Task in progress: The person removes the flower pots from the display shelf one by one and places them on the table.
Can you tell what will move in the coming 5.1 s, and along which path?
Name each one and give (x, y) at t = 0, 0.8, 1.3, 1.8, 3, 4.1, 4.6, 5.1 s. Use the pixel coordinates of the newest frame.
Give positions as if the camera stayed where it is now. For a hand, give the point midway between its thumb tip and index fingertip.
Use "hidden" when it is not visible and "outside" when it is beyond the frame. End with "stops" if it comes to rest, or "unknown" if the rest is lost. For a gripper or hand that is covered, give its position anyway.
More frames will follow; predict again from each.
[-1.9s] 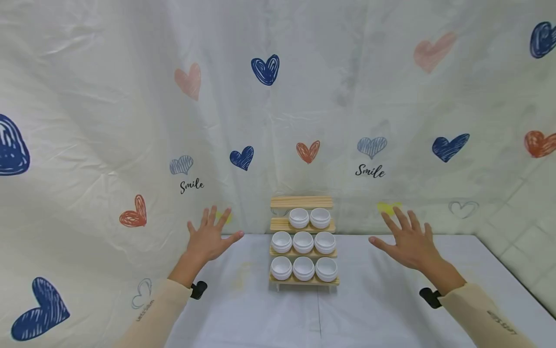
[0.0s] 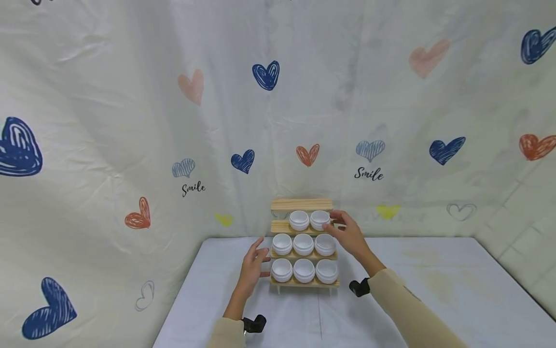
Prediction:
small white ceramic flower pot: (320, 220) (320, 220) (320, 221) (320, 220) (323, 222) (327, 223) (329, 221) (334, 222)

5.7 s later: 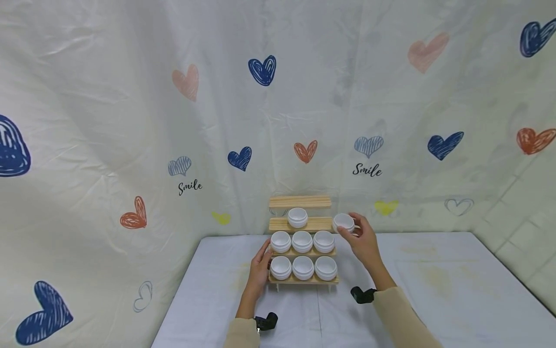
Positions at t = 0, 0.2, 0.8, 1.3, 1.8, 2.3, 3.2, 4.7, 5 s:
small white ceramic flower pot: (343, 223) (346, 227) (352, 235) (356, 242) stops
right hand: (351, 221) (354, 224) (360, 232) (363, 240) stops

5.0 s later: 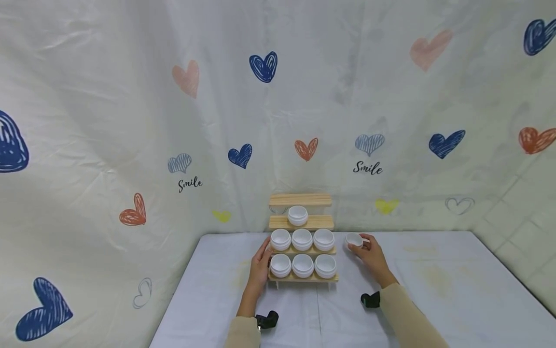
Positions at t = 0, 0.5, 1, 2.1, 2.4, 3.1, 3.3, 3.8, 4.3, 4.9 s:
right hand: (362, 241) (361, 241) (358, 241) (358, 243) (358, 243) (360, 242) (361, 242) (366, 240) (356, 220) (326, 211)

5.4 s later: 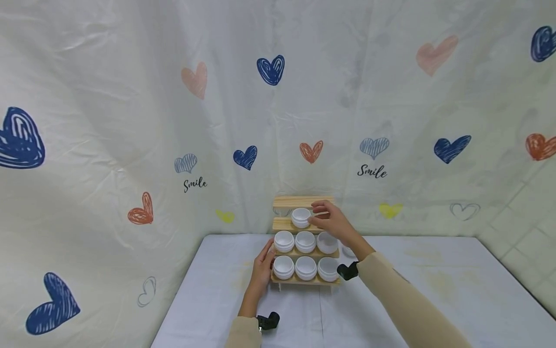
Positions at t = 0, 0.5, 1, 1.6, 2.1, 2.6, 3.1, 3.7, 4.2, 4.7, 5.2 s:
small white ceramic flower pot: (301, 217) (300, 218) (301, 217) (301, 218) (301, 218) (303, 219) (305, 218) (306, 218) (309, 217) (312, 214) (322, 215)
right hand: (317, 212) (312, 214) (310, 216) (311, 218) (310, 218) (312, 218) (313, 218) (315, 217) (318, 215) (320, 212) (330, 214)

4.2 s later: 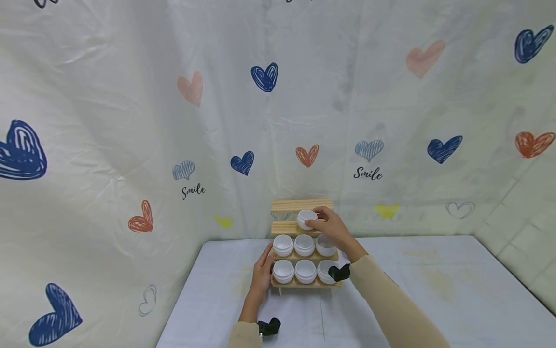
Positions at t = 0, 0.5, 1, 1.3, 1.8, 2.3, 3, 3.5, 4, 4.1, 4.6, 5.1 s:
small white ceramic flower pot: (307, 219) (310, 217) (319, 218) (325, 219) (338, 224) (349, 230) (358, 237) (363, 239) (365, 241) (365, 241) (367, 243) (369, 246)
right hand: (316, 218) (318, 215) (327, 216) (333, 218) (345, 222) (358, 228) (367, 234) (371, 237) (373, 239) (374, 240) (376, 242) (377, 246)

